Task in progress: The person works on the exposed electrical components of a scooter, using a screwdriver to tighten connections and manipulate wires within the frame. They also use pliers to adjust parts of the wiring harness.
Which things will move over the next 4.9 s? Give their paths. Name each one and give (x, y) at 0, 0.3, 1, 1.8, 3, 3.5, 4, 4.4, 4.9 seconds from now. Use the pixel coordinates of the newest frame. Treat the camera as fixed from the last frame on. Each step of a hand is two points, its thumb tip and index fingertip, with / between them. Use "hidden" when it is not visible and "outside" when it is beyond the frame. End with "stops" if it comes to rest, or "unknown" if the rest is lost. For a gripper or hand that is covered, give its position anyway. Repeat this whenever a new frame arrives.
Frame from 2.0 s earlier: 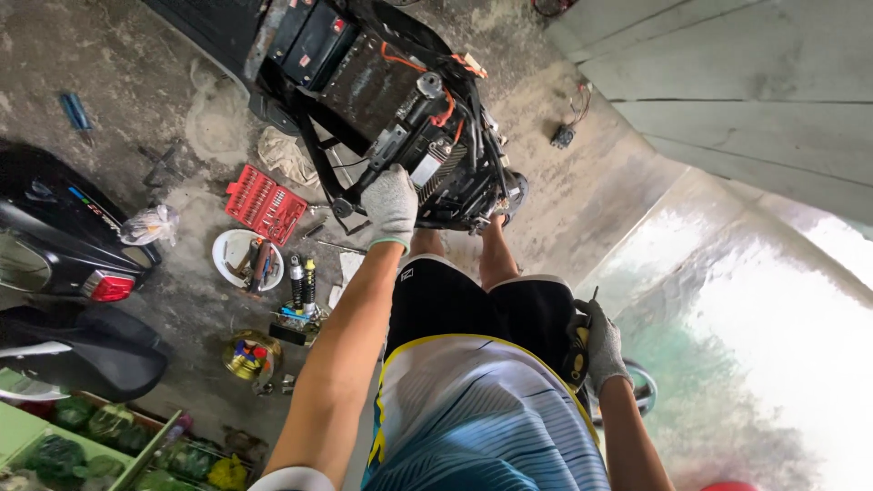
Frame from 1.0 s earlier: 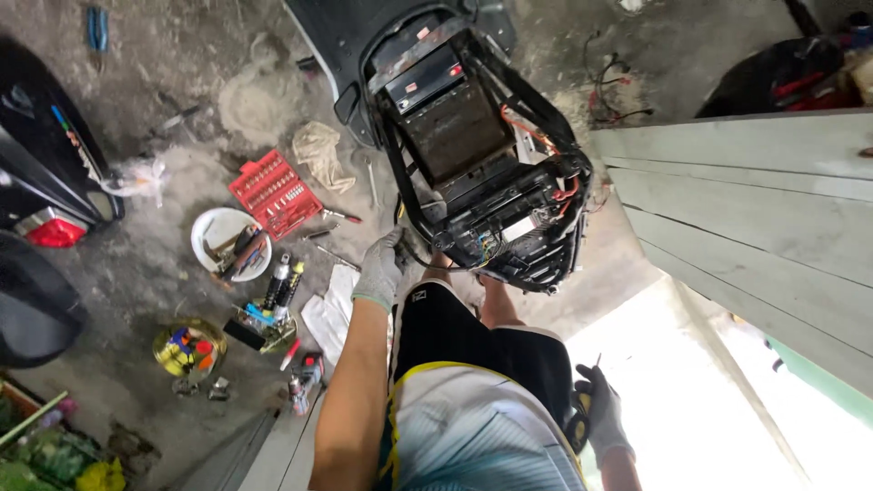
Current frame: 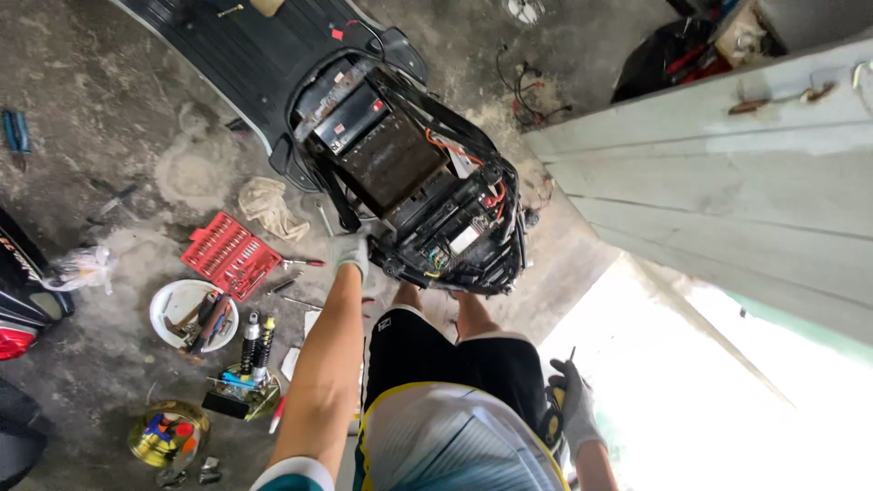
yellow and black screwdriver: (557, 402) (566, 394) (528, 337) (528, 428) (550, 399) (513, 321) (471, 280) (504, 310) (496, 288)
left hand: (370, 228)/(373, 240) (344, 254)/(359, 272) (535, 375)/(521, 355) (534, 467)/(514, 449) (565, 389)/(559, 387) (528, 318)/(519, 330) (491, 287)/(465, 288) (524, 316)/(497, 321) (520, 296)/(497, 292)
right hand: (569, 365)/(553, 366) (583, 353)/(565, 351) (534, 300)/(522, 301) (542, 384)/(531, 384) (479, 258)/(468, 246) (476, 247)/(480, 247) (474, 250)/(487, 248) (476, 252)/(472, 247) (476, 256)/(477, 246)

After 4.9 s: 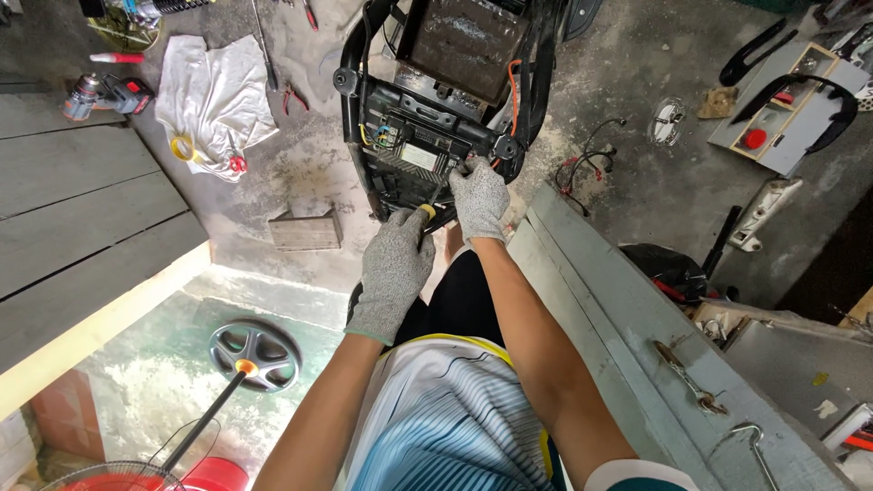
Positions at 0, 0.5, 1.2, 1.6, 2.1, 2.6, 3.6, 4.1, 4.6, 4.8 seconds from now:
yellow and black screwdriver: (427, 210) (430, 204) (436, 195) (438, 195) (443, 201) (414, 203) (392, 236) (411, 231) (422, 246) (415, 214)
left hand: (428, 237)/(423, 212) (430, 228)/(425, 206) (443, 215)/(396, 196) (439, 208)/(405, 212) (452, 225)/(397, 199) (388, 218)/(402, 264) (375, 267)/(385, 304) (388, 279)/(406, 293) (419, 295)/(427, 266) (447, 243)/(440, 227)
right hand: (453, 173)/(465, 169) (451, 173)/(467, 166) (454, 171)/(470, 158) (457, 168)/(474, 157) (459, 168)/(474, 152) (460, 166)/(471, 154) (467, 166)/(486, 159) (471, 165)/(485, 156) (469, 164)/(487, 151) (468, 167)/(484, 161)

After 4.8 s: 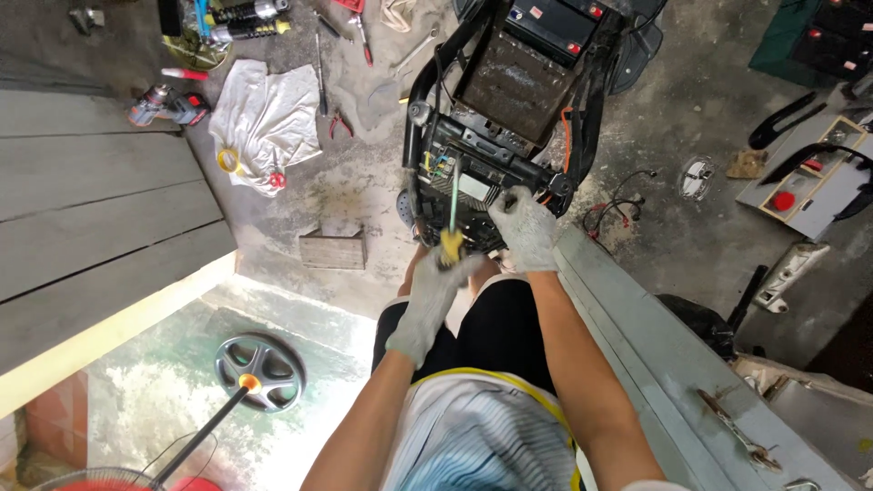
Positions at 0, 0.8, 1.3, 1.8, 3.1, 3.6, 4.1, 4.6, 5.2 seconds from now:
yellow and black screwdriver: (452, 239) (481, 179) (486, 187) (484, 181) (477, 178) (492, 188) (473, 196) (456, 256) (464, 246)
left hand: (481, 269)/(473, 253) (499, 207)/(497, 208) (499, 213)/(494, 205) (494, 205)/(475, 195) (484, 203)/(472, 194) (489, 209)/(479, 196) (478, 225)/(458, 204) (451, 286)/(440, 255) (461, 272)/(449, 247)
right hand: (499, 200)/(513, 196) (505, 214)/(503, 210) (503, 212)/(504, 206) (497, 216)/(497, 204) (498, 242)/(508, 227) (494, 218)/(495, 219) stops

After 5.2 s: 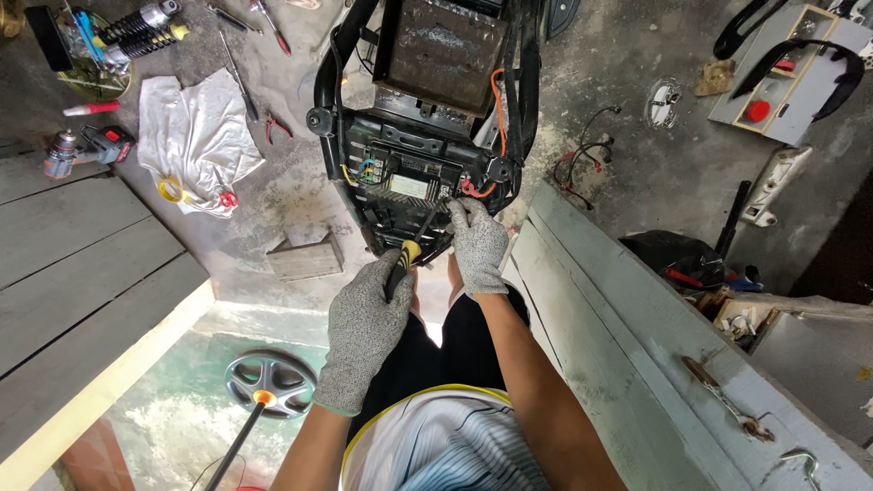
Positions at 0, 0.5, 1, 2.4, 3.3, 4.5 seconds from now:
yellow and black screwdriver: (411, 250) (412, 246) (417, 243) (408, 232) (405, 228) (400, 230)
left hand: (410, 279)/(396, 254) (410, 270)/(394, 248) (412, 259)/(401, 256) (407, 256)/(387, 238) (407, 245)/(384, 233) (410, 240)/(366, 217)
right hand: (452, 205)/(459, 202) (453, 204)/(460, 201) (451, 202)/(458, 195) (431, 222)/(472, 199) (445, 202)/(437, 192) (426, 215)/(460, 187)

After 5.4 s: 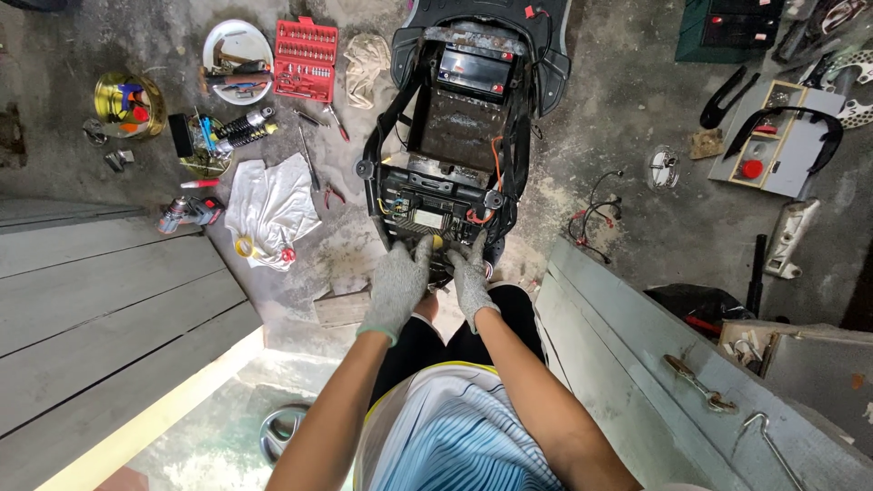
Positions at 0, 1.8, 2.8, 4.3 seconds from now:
left hand: (435, 246)/(413, 250) (448, 243)/(413, 227) (445, 248)/(414, 242) (448, 250)/(431, 254)
right hand: (451, 252)/(484, 231) (462, 252)/(460, 254) (452, 251)/(481, 227) (455, 254)/(487, 230)

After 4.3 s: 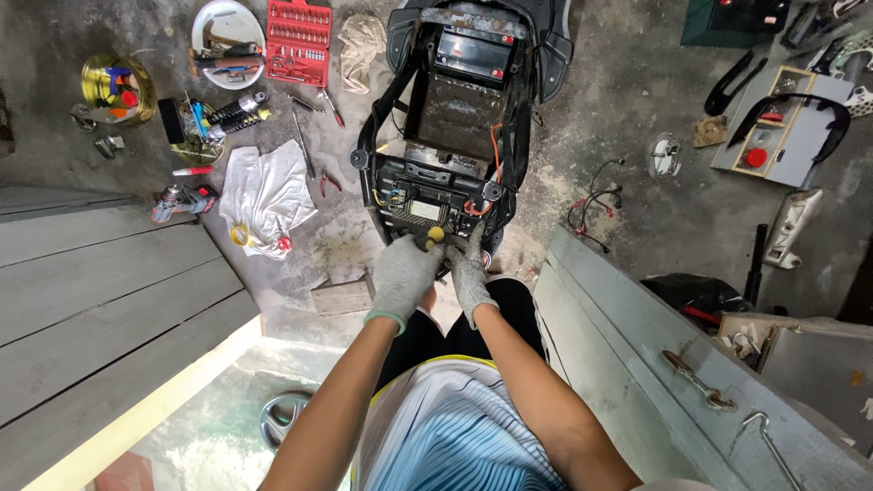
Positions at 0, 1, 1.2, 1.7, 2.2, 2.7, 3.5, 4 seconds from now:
yellow and black screwdriver: (435, 235) (389, 256) (353, 290) (323, 285) (305, 280) (312, 277) (314, 269) (315, 269)
left hand: (442, 247)/(424, 251) (383, 284)/(374, 280) (347, 314)/(348, 310) (312, 309)/(318, 310) (295, 304)/(301, 305) (302, 299)/(307, 300) (305, 290)/(312, 293) (306, 290)/(312, 291)
right hand: (449, 249)/(483, 224) (443, 235)/(453, 233) (441, 221)/(449, 225) (455, 215)/(465, 211) (462, 208)/(478, 203) (471, 215)/(478, 206) stops

